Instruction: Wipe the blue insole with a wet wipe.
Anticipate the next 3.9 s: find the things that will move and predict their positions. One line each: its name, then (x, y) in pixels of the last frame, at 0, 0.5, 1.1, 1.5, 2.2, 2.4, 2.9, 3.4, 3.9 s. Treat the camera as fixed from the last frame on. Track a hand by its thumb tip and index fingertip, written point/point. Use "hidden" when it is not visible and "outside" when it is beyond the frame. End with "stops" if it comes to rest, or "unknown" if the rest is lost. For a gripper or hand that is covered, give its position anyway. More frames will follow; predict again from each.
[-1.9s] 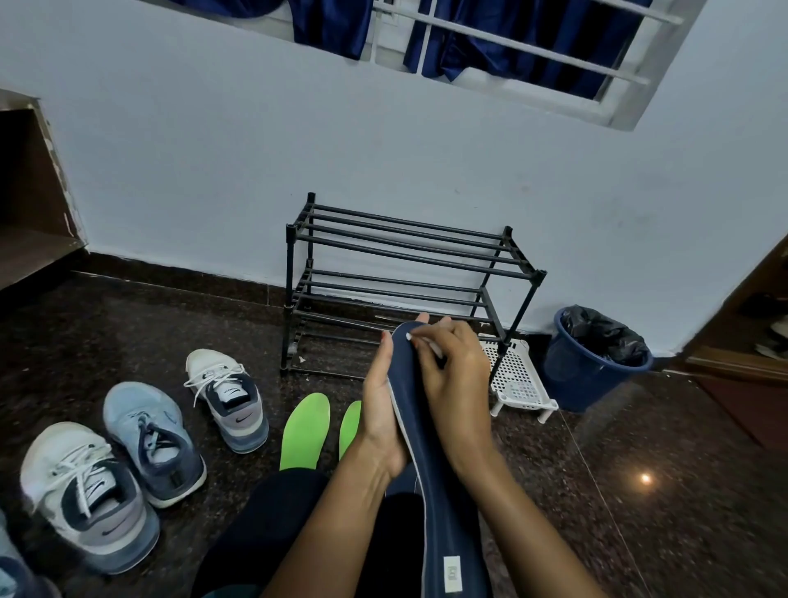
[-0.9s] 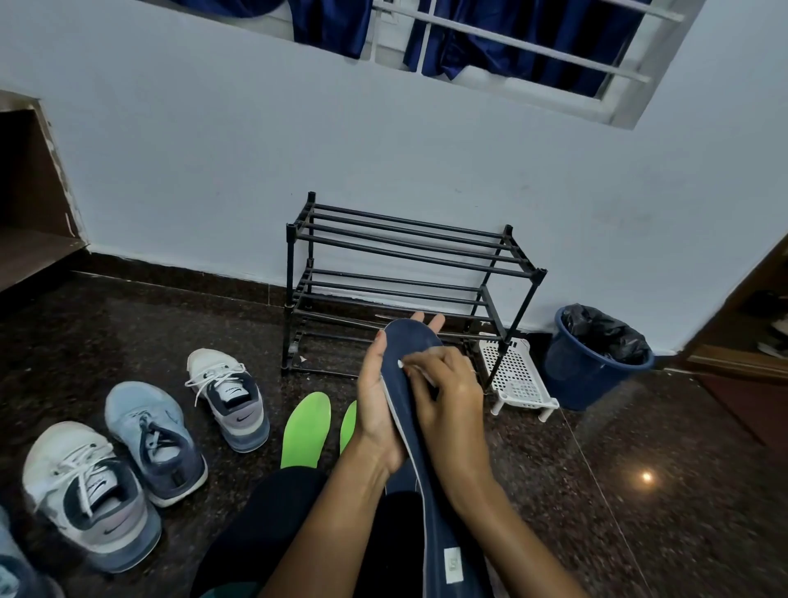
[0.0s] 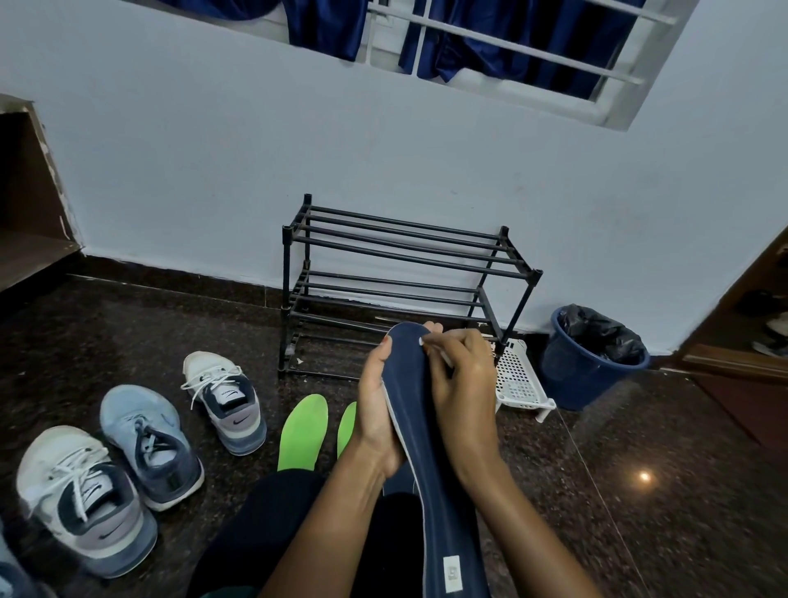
small white wet wipe: (424, 342) (436, 344) (436, 353) (397, 371) (413, 361) (407, 375) (410, 377) (411, 386) (411, 390)
left hand: (397, 340)/(446, 338) (400, 340)/(445, 339) (395, 341)/(446, 329) (383, 334)/(427, 314) (392, 333)/(435, 318) (384, 330)/(434, 315) (376, 329)/(433, 313) (388, 331)/(432, 314) (373, 329)/(424, 312)
right hand: (431, 345)/(421, 336) (434, 342)/(424, 335) (431, 352)/(424, 342) (404, 370)/(392, 365) (406, 359)/(396, 352) (394, 371)/(380, 364) (393, 372)/(382, 366) (396, 382)/(385, 376) (397, 386)/(386, 380)

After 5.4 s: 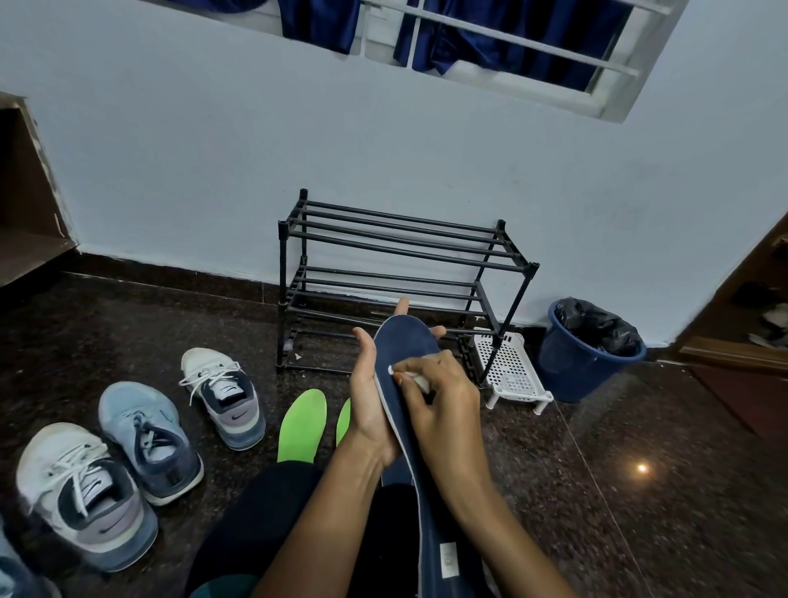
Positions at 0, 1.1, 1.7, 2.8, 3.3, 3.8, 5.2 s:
small white wet wipe: (412, 379) (428, 373) (414, 385) (426, 378) (423, 373) (422, 368) (438, 356)
right hand: (402, 374)/(391, 370) (420, 370)/(410, 364) (405, 379)/(394, 374) (417, 373)/(406, 364) (415, 370)/(405, 363) (416, 365)/(406, 358) (426, 353)/(416, 347)

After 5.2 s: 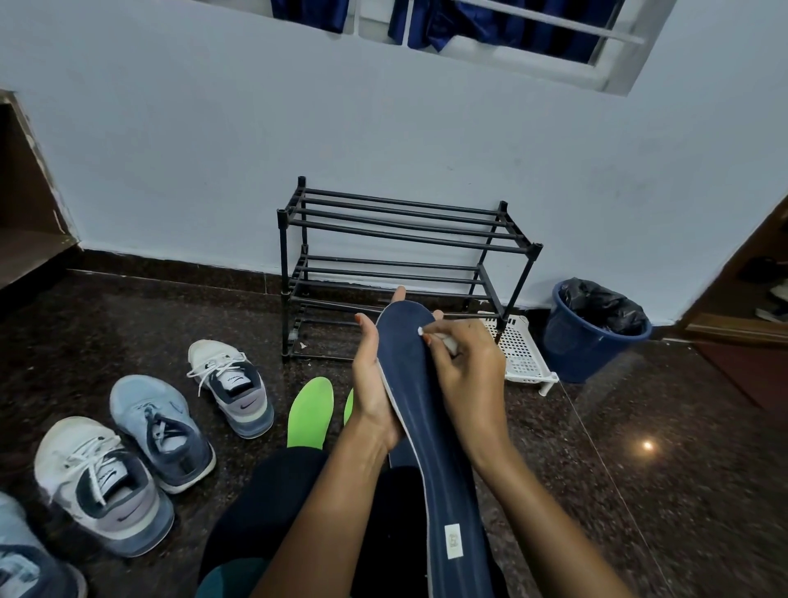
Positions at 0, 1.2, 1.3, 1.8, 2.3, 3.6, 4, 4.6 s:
dark blue insole: (440, 449) (435, 436) (434, 422) (419, 416) (419, 417) (434, 417) stops
small white wet wipe: (442, 339) (451, 346) (453, 334) (416, 355) (418, 363) (450, 327) (443, 331) (453, 325)
left hand: (369, 309)/(411, 293) (379, 304)/(451, 326) (397, 310)/(453, 329) (362, 308)/(447, 321) (366, 308)/(456, 323) (371, 311)/(445, 331) (369, 310)/(448, 324) (374, 315)/(449, 341)
right hand: (430, 337)/(420, 331) (437, 342)/(430, 333) (438, 331)/(433, 321) (412, 352)/(400, 343) (409, 361)/(397, 353) (444, 325)/(433, 316) (437, 329)/(426, 322) (446, 323)/(435, 315)

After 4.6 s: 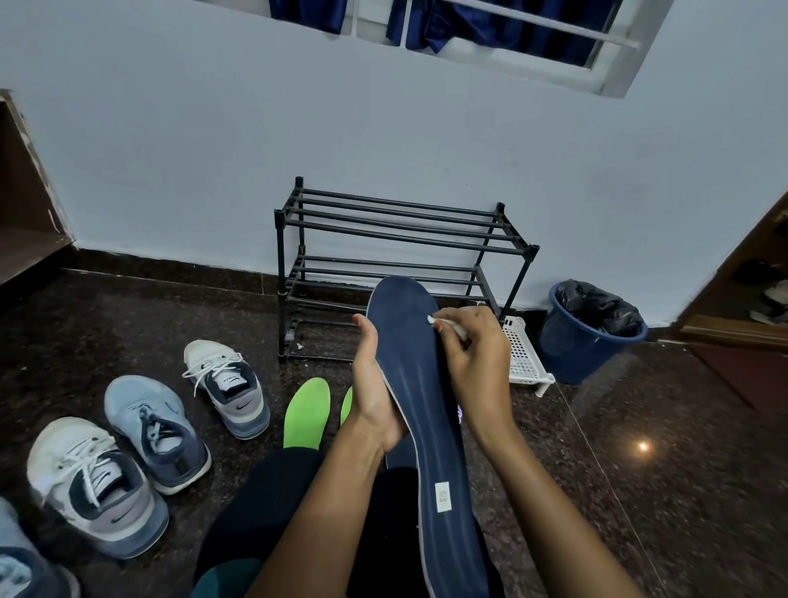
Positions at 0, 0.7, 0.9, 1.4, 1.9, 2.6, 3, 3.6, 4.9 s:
dark blue insole: (430, 418) (417, 414) (424, 414) (422, 416) (426, 417) (417, 420) (414, 419) (413, 420) (404, 420)
small white wet wipe: (449, 325) (433, 356) (438, 355) (435, 350) (437, 330) (422, 353) (412, 362) (413, 359) (410, 391)
left hand: (370, 315)/(446, 342) (349, 307)/(427, 317) (353, 311)/(432, 322) (354, 312)/(431, 321) (367, 313)/(439, 329) (360, 310)/(444, 323) (360, 310)/(444, 324) (360, 311)/(446, 323) (348, 312)/(425, 311)
right hand: (442, 324)/(431, 315) (426, 354)/(414, 347) (432, 353)/(422, 345) (430, 348)/(421, 340) (431, 326)/(420, 320) (417, 351)/(404, 343) (401, 358)/(390, 351) (403, 357)/(391, 348) (397, 387)/(386, 380)

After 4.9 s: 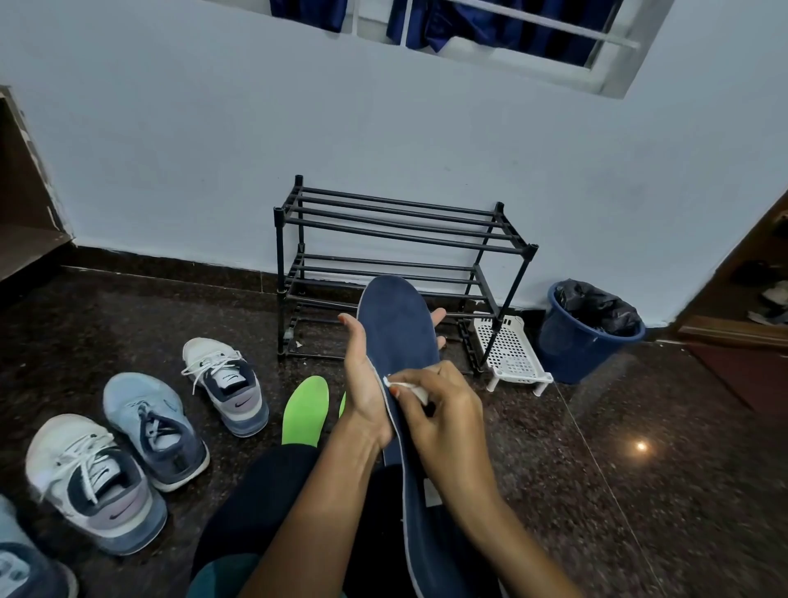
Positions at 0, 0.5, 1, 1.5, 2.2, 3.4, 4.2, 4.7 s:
dark blue insole: (401, 417) (398, 416) (400, 415) (405, 415) (400, 415) (418, 415) stops
small white wet wipe: (408, 388) (406, 391) (410, 387) (418, 378) (409, 392) (435, 354) stops
left hand: (346, 309)/(423, 309) (343, 310)/(423, 308) (342, 310)/(426, 307) (344, 308)/(432, 307) (339, 309)/(431, 309) (351, 308)/(433, 325) stops
right hand: (395, 384)/(384, 377) (393, 388)/(380, 380) (401, 382)/(387, 375) (406, 375)/(395, 366) (399, 388)/(385, 380) (424, 353)/(418, 346) (417, 357)/(413, 352) (418, 356)/(415, 348)

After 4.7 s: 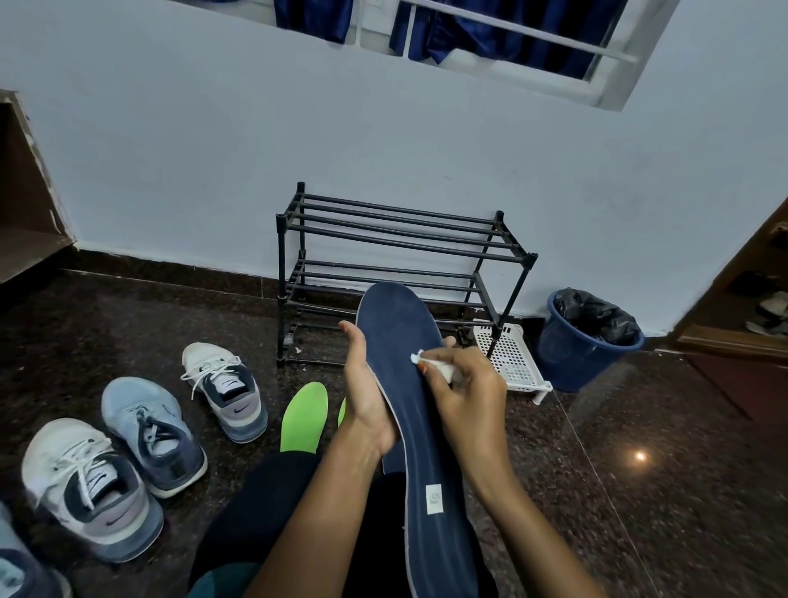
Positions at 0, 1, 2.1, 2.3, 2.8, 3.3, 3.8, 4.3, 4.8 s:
dark blue insole: (419, 422) (400, 404) (405, 402) (395, 403) (398, 401) (401, 400) (405, 399) (417, 399) (417, 398)
small white wet wipe: (435, 366) (407, 382) (423, 363) (407, 384) (406, 383) (416, 375) (423, 362) (439, 343) (442, 343)
left hand: (350, 313)/(433, 330) (354, 314)/(443, 329) (362, 314)/(446, 337) (355, 316)/(436, 330) (358, 315)/(441, 330) (356, 314)/(439, 325) (355, 314)/(437, 325) (366, 318)/(435, 338) (362, 318)/(433, 333)
right hand: (420, 364)/(417, 355) (393, 380)/(383, 372) (414, 363)/(404, 356) (397, 382)/(386, 375) (401, 381)/(388, 373) (408, 375)/(397, 367) (420, 364)/(408, 355) (432, 343)/(423, 336) (431, 340)/(422, 331)

